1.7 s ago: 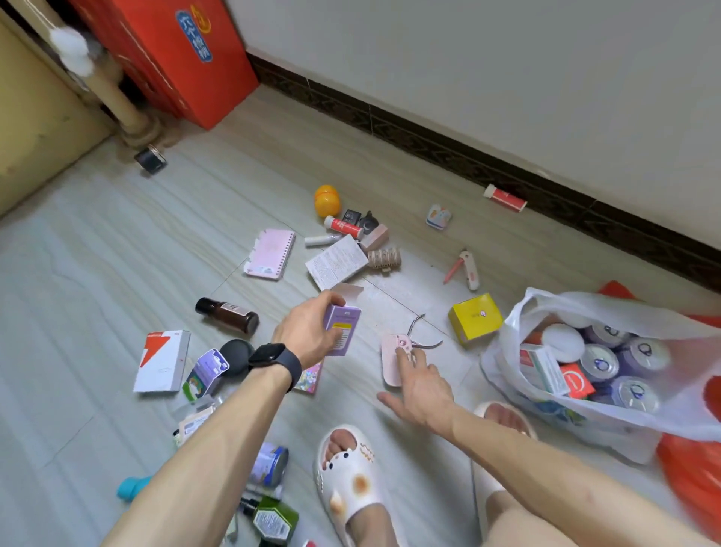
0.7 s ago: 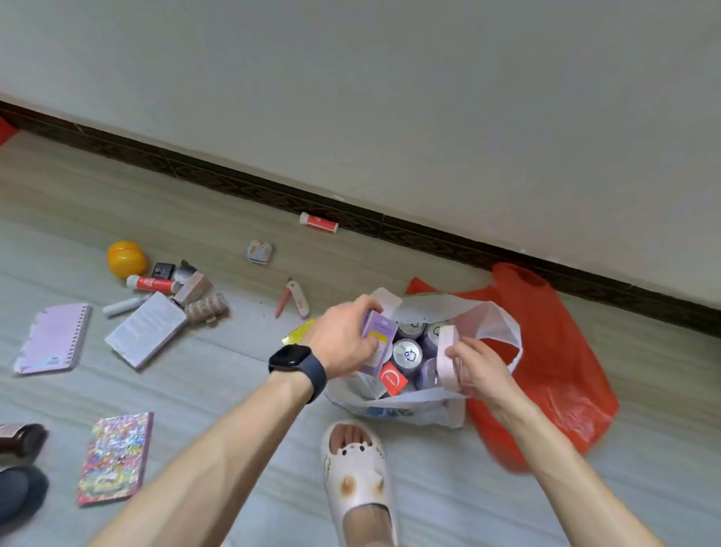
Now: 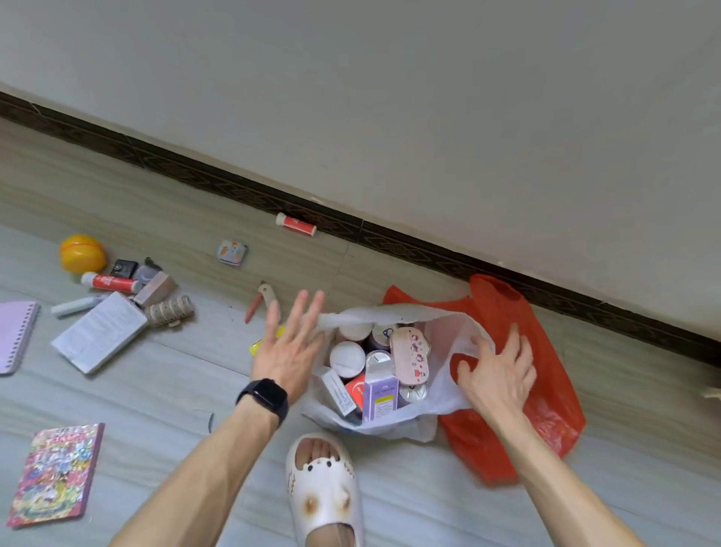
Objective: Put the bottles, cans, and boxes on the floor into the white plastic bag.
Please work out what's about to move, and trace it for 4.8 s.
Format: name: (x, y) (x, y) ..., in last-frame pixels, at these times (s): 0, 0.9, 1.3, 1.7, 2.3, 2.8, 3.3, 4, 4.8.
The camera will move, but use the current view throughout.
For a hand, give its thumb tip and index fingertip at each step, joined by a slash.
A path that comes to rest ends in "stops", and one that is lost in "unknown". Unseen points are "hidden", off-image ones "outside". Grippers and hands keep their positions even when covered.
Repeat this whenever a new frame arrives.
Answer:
white plastic bag: (394, 372) (385, 392) (396, 385) (391, 370) (391, 370) (391, 370) (391, 370) (391, 370) (380, 369)
white box with printed text: (99, 333) (99, 333) (99, 333) (99, 333) (99, 333) (94, 324) (131, 367) (220, 347) (404, 361)
yellow box: (264, 343) (264, 343) (264, 343) (264, 343) (264, 343) (259, 345) (193, 395) (385, 371) (383, 397)
left hand: (294, 355)/(325, 327) (324, 345)/(353, 303) (321, 385)/(347, 319) (339, 376)/(359, 312) (65, 431)/(33, 360) (132, 368)/(107, 317) (134, 400)/(121, 349) (217, 401)/(207, 316) (382, 393)/(400, 340)
right hand: (468, 370)/(475, 345) (473, 360)/(478, 325) (459, 414)/(455, 334) (404, 399)/(405, 328) (195, 414)/(182, 351) (253, 369)/(250, 326) (183, 403)/(192, 363) (370, 388)/(392, 339) (468, 401)/(467, 363)

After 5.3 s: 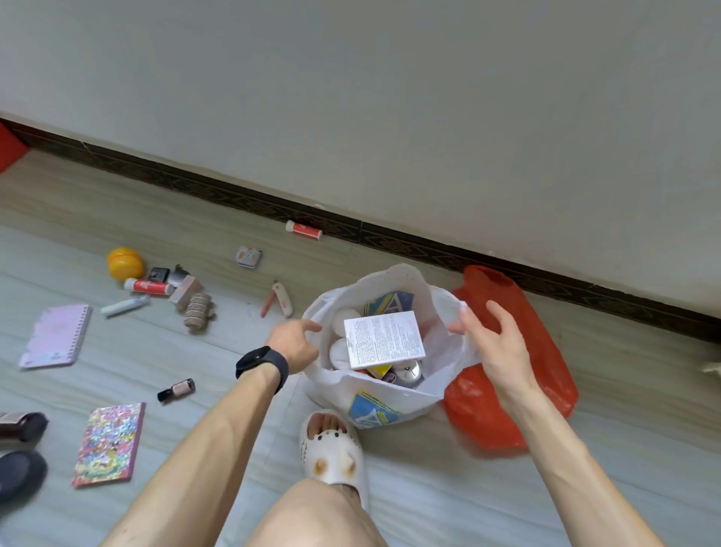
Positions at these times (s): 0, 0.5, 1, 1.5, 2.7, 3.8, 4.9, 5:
white plastic bag: (385, 352) (384, 359) (405, 347) stops
metal cuticle nippers: (246, 421) (246, 421) (246, 421) (246, 421) (331, 348) (380, 351) stops
tiny brown bottle: (176, 390) (176, 390) (176, 390) (176, 390) (181, 368) (392, 337) hidden hidden
left hand: (316, 350)/(320, 328) (292, 326)/(307, 281) (117, 393)/(123, 317) (163, 439)/(166, 381) (184, 384)/(194, 347) (342, 328)/(342, 275) (151, 331)/(155, 290) (72, 367)/(82, 318)
right hand: (460, 312)/(481, 300) (486, 336)/(473, 311) (253, 375)/(236, 326) (249, 413)/(208, 410) (349, 354)/(336, 356) (385, 338)/(392, 332) (259, 339)/(241, 301) (195, 357)/(173, 317)

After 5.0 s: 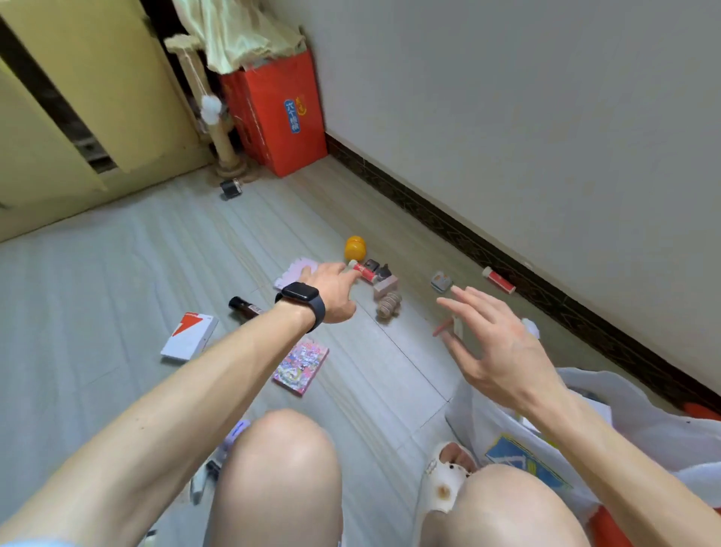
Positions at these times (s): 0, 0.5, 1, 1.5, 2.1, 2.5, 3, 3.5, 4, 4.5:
white plastic bag: (575, 440) (575, 440) (575, 440) (575, 440) (575, 440) (575, 440) (575, 440) (575, 440) (575, 440) (507, 442)
colorful patterned notebook: (300, 364) (300, 364) (294, 362) (335, 365) (418, 291) (590, 380) (518, 375) (457, 370) stops
blue-purple drink can: (234, 435) (234, 435) (240, 409) (247, 397) (296, 290) (457, 297) (452, 307) (455, 311) (535, 364) (516, 347)
left hand: (348, 301)/(360, 275) (266, 393)/(256, 365) (264, 427)/(236, 398) (273, 412)/(245, 391) (331, 311)/(308, 268) (467, 331)/(451, 261) (452, 337)/(444, 280) (458, 342)/(452, 280) (530, 402)/(539, 326) (441, 370)/(413, 322)
right hand: (444, 334)/(440, 300) (329, 377)/(323, 349) (284, 390)/(293, 342) (323, 387)/(345, 344) (407, 326)/(429, 254) (553, 405)/(602, 366) (492, 404)/(534, 361) (528, 419)/(555, 409) (522, 362)/(522, 361) (495, 358)/(526, 347)

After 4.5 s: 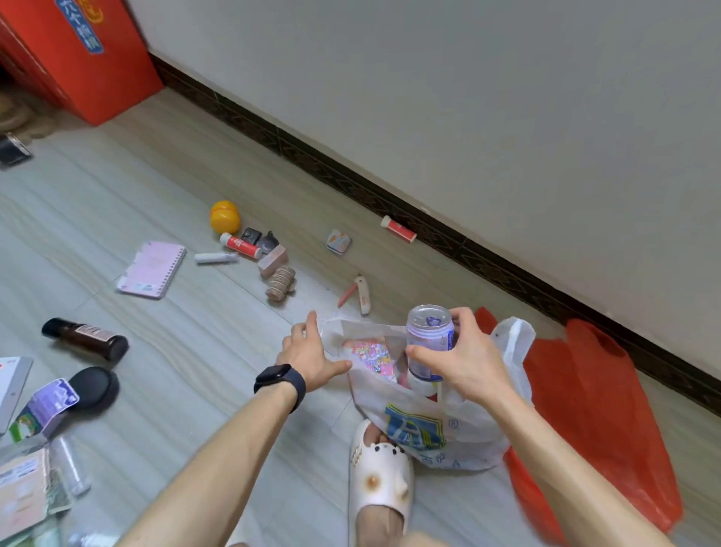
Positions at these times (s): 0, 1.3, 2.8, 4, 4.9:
white plastic bag: (428, 400) (433, 374) (410, 377) (405, 381) (409, 374)
left hand: (350, 361)/(310, 309) (417, 267)/(418, 284) (332, 361)/(345, 339) (320, 363)/(344, 309) (333, 353)/(353, 303)
right hand: (407, 348)/(438, 322) (621, 366)/(617, 332) (535, 411)/(536, 349) (512, 417)/(532, 341) (490, 402)/(511, 364)

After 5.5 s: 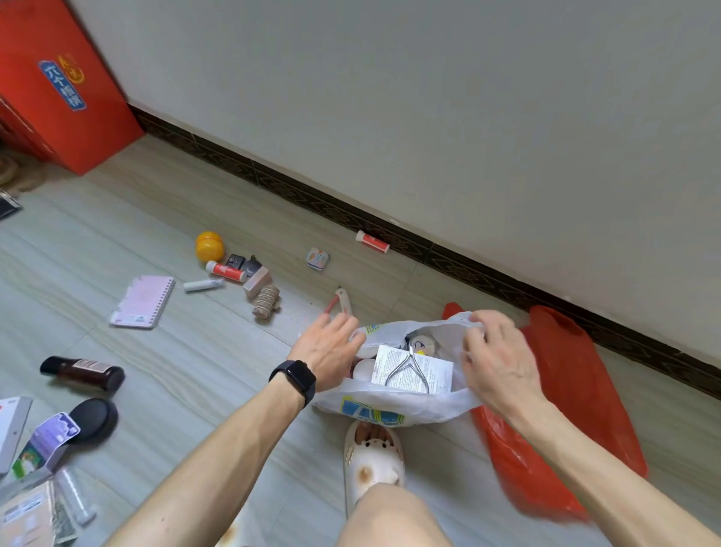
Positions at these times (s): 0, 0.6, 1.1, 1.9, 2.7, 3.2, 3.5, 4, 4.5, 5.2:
white plastic bag: (397, 378) (391, 377) (376, 362) stops
round black case: (91, 421) (91, 421) (91, 421) (91, 421) (135, 414) (210, 384) (210, 390) (204, 376) (379, 341) (331, 361)
large brown bottle with black cap: (83, 373) (83, 373) (83, 373) (83, 373) (83, 373) (84, 368) (91, 375) (154, 364) (252, 283) (270, 297)
left hand: (349, 354)/(356, 334) (338, 355)/(358, 309) (271, 335)/(298, 294) (96, 501)/(76, 461) (147, 429)/(122, 400) (113, 368)/(84, 349) (107, 358)/(71, 381) (166, 370)/(142, 354) (258, 303)/(245, 268) (275, 326)/(266, 283)
right hand: (470, 351)/(474, 344) (453, 389)/(449, 318) (371, 342)/(356, 294) (200, 409)/(177, 388) (179, 424)/(193, 398) (213, 381)/(219, 372) (214, 384)/(218, 376) (204, 369)/(198, 349) (381, 334)/(390, 319) (341, 349)/(337, 346)

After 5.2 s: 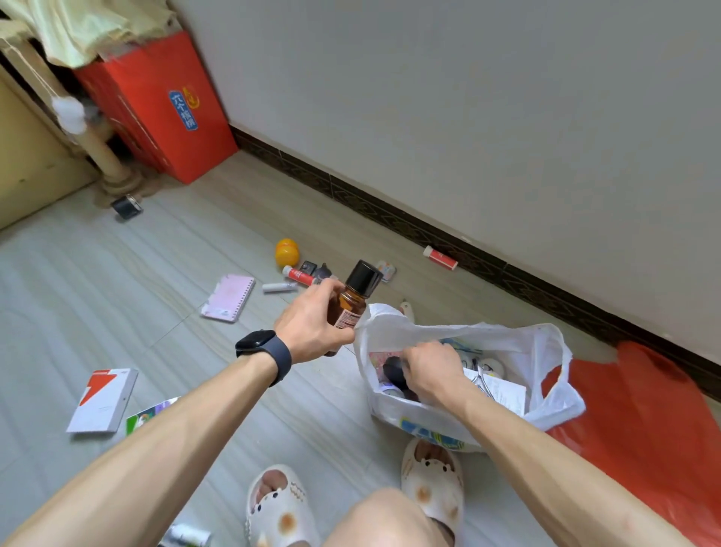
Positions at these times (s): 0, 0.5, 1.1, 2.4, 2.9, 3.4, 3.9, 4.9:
large brown bottle with black cap: (349, 305) (422, 328) (412, 329) (404, 349) (404, 349) hidden hidden hidden
flat peach package: (125, 477) (125, 477) (125, 477) (125, 477) (125, 477) (125, 477) (125, 477) (239, 435)
left hand: (354, 332)/(347, 291) (407, 357)/(417, 307) (386, 292)/(384, 304) (381, 314)/(377, 287) (364, 316)/(361, 293) (149, 445)/(144, 412) (139, 538)/(94, 526) (243, 456)/(219, 422)
right hand: (409, 362)/(404, 359) (430, 322)/(437, 309) (414, 331)/(420, 311) (438, 352)/(436, 325) (494, 385)/(490, 359) (285, 375)/(270, 340) (244, 459)/(244, 441) (234, 425)/(239, 404)

